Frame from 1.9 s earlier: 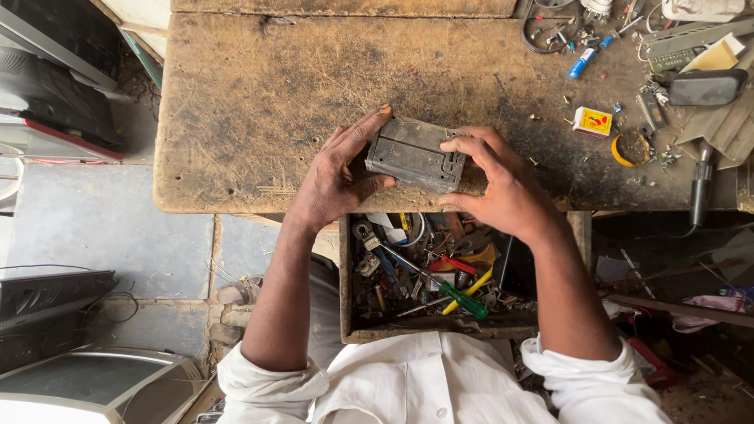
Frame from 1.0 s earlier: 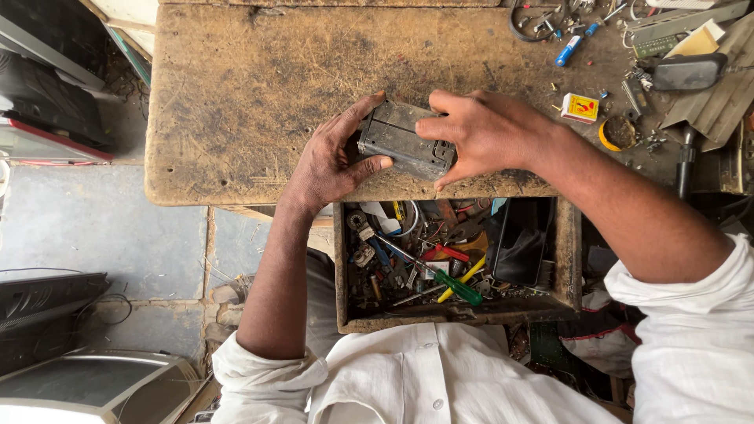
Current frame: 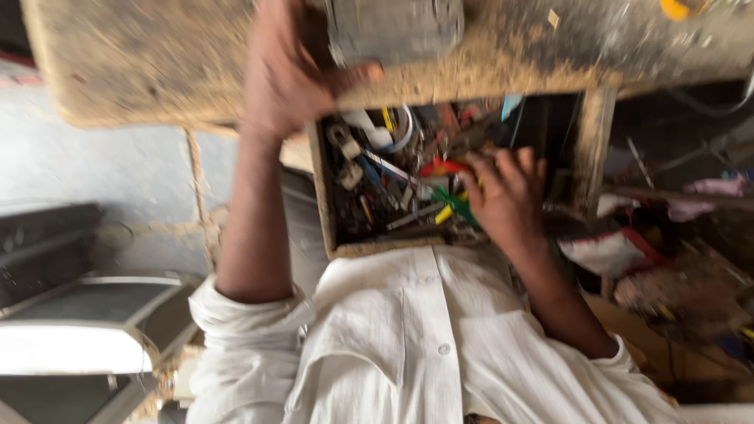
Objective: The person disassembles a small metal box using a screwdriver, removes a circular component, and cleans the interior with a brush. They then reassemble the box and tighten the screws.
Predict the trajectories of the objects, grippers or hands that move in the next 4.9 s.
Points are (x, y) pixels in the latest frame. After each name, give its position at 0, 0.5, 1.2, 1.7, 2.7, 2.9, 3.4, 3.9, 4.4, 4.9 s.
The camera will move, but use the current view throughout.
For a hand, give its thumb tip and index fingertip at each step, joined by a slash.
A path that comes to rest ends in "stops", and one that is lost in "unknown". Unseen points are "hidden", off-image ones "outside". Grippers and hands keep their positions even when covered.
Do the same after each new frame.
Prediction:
small grey box with round speaker opening: (394, 26) outside outside (525, 15) outside (450, 9) (451, 37) (455, 62) (465, 75) (464, 74)
small red-handled screwdriver: (451, 167) (493, 123) (551, 58) outside outside (671, 4) (607, 21) (608, 60) (622, 75) (639, 39)
left hand: (396, 70)/outside (374, 71)/outside (448, 73)/outside (523, 92)/outside (462, 67)/outside (444, 83)/outside (444, 109)/outside (448, 129)/outside (459, 141)/(409, 6) (468, 149)/outside
right hand: (461, 175)/(468, 158) (484, 128)/(500, 112) (506, 30)/outside (538, 53)/outside outside outside (593, 20)/outside (595, 52)/outside (612, 67)/outside (647, 16)/outside

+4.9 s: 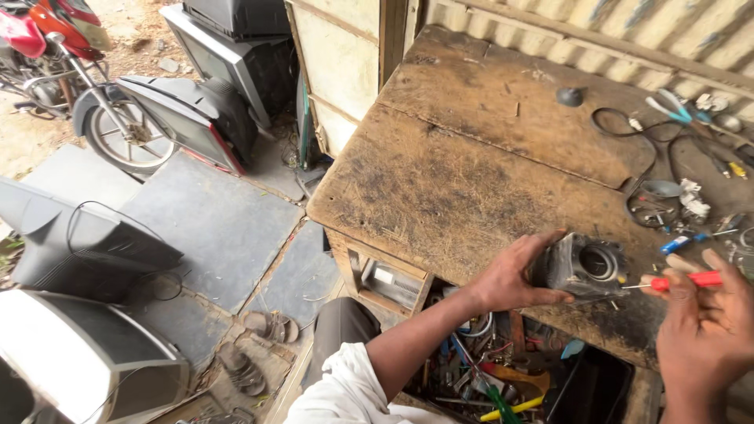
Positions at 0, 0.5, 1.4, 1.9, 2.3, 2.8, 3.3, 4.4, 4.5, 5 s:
small red-handled screwdriver: (681, 281) (674, 295) (670, 284) (655, 268) (668, 265) (663, 270) (678, 268) (693, 272) stops
left hand: (577, 305)/(568, 220) (560, 314)/(555, 236) (562, 304)/(557, 229) (564, 296)/(560, 222) (565, 298)/(561, 222) (569, 295)/(564, 222) (573, 298)/(567, 225) (580, 304)/(574, 227) stops
right hand: (684, 277)/(706, 254) (657, 295)/(717, 267) (646, 283)/(697, 258) (627, 272)/(668, 244) (659, 269)/(682, 241) (656, 275)/(679, 249) (684, 273)/(694, 254) (691, 270)/(707, 249) (684, 272)/(710, 255) (678, 276)/(716, 246)

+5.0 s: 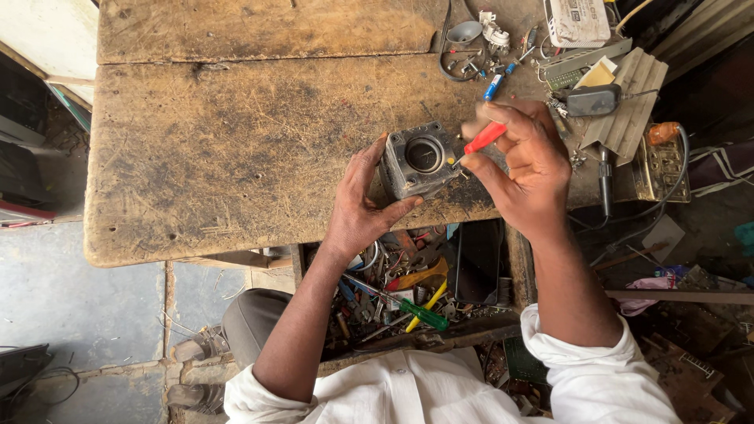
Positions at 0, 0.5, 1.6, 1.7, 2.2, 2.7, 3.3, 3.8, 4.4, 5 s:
small grey box with round speaker opening: (418, 161) (420, 162) (420, 163) (420, 164) (421, 164) (423, 165) (422, 169) (422, 169) (423, 172) (427, 180)
small red-handled screwdriver: (481, 141) (505, 132) (483, 152) (493, 142) (489, 99) (476, 101) (476, 106) (471, 104) (476, 113) (496, 135)
left hand: (421, 205)/(384, 132) (423, 205)/(386, 132) (423, 205)/(388, 137) (423, 206)/(388, 138) (423, 206)/(388, 132) (425, 206)/(390, 134) (425, 210)/(391, 138) (424, 210)/(389, 140) (421, 210)/(388, 146) (421, 218)/(399, 150)
right hand: (477, 146)/(492, 104) (503, 139)/(518, 97) (477, 157)/(479, 150) (489, 150)/(489, 140) (479, 100)/(500, 59) (465, 107)/(485, 61) (465, 111)/(482, 68) (452, 113)/(465, 69) (472, 120)/(488, 71) (489, 142)/(515, 99)

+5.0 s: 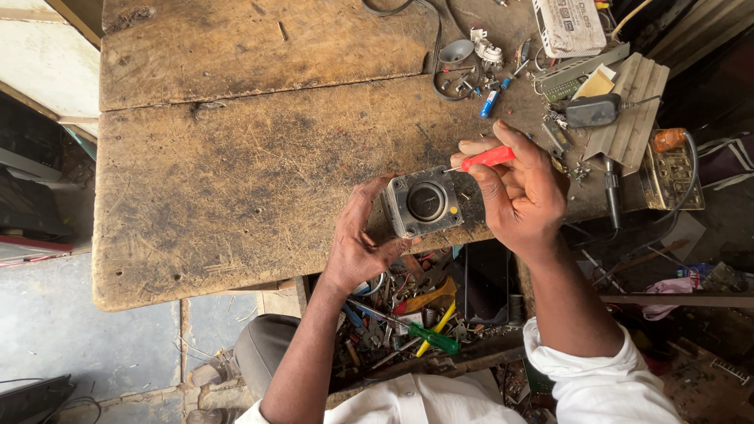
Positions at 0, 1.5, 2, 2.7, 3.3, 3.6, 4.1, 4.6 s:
small grey box with round speaker opening: (421, 205) (417, 192) stops
small red-handled screwdriver: (484, 160) (450, 127) (457, 132) (454, 131) (459, 126) (458, 128) (415, 140) (409, 142)
left hand: (417, 243)/(390, 177) (418, 231)/(385, 168) (418, 231)/(383, 168) stops
right hand: (478, 168)/(500, 125) (444, 134)/(440, 97) (456, 125)/(455, 100) (451, 131)/(452, 104) (450, 131)/(448, 101) (455, 135)/(462, 91) (412, 149)/(417, 103) (394, 152)/(393, 116)

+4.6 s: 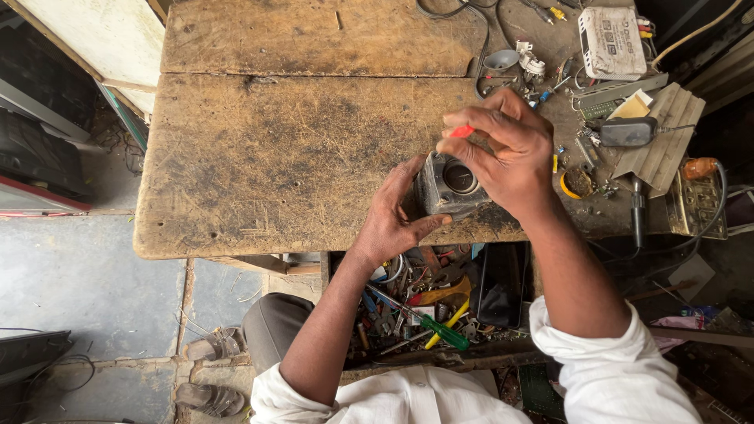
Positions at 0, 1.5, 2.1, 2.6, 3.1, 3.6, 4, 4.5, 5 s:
small red-handled screwdriver: (459, 133) (463, 129) (463, 134) (464, 136) (466, 143) (471, 142) (505, 184) (489, 191) (496, 202)
left hand: (450, 220)/(422, 155) (454, 224)/(426, 152) (455, 224)/(428, 153) (455, 225)/(428, 152) (456, 224)/(428, 153) (456, 226)/(429, 153) (457, 223)/(430, 152) (457, 225)/(449, 170) (457, 225)/(453, 175)
right hand: (442, 142)/(450, 106) (460, 126)/(460, 101) (462, 128)/(458, 104) (457, 130)/(456, 104) (463, 132)/(466, 115) (483, 142)/(483, 109) (509, 185)/(520, 152) (489, 196)/(502, 169) (499, 205)/(513, 183)

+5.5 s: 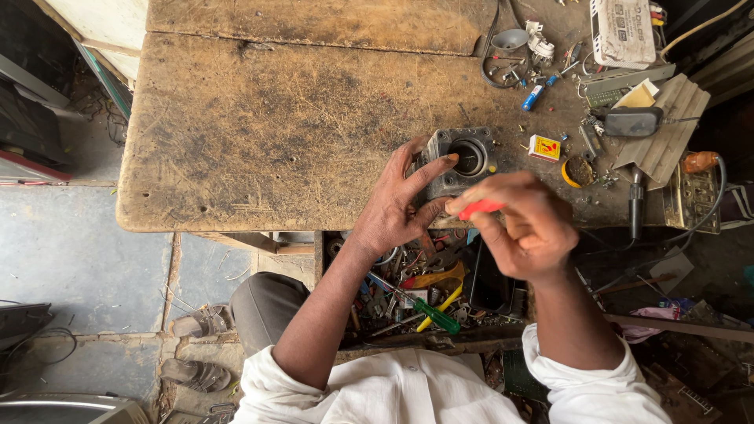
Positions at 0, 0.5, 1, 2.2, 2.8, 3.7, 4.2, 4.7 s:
small red-handled screwdriver: (476, 208) (502, 198) (472, 207) (487, 169) (473, 172) (469, 164) (475, 156) (477, 156)
left hand: (449, 207)/(451, 156) (460, 236)/(449, 156) (435, 211)/(425, 195) (298, 210)/(229, 195) (464, 211)/(447, 126) (460, 207)/(443, 129) stops
right hand: (478, 205)/(486, 186) (507, 198)/(535, 176) (471, 210)/(493, 186) (485, 173)/(505, 147) (461, 183)/(480, 145) (472, 173)/(478, 140) (470, 168)/(481, 133) (473, 170)/(483, 136)

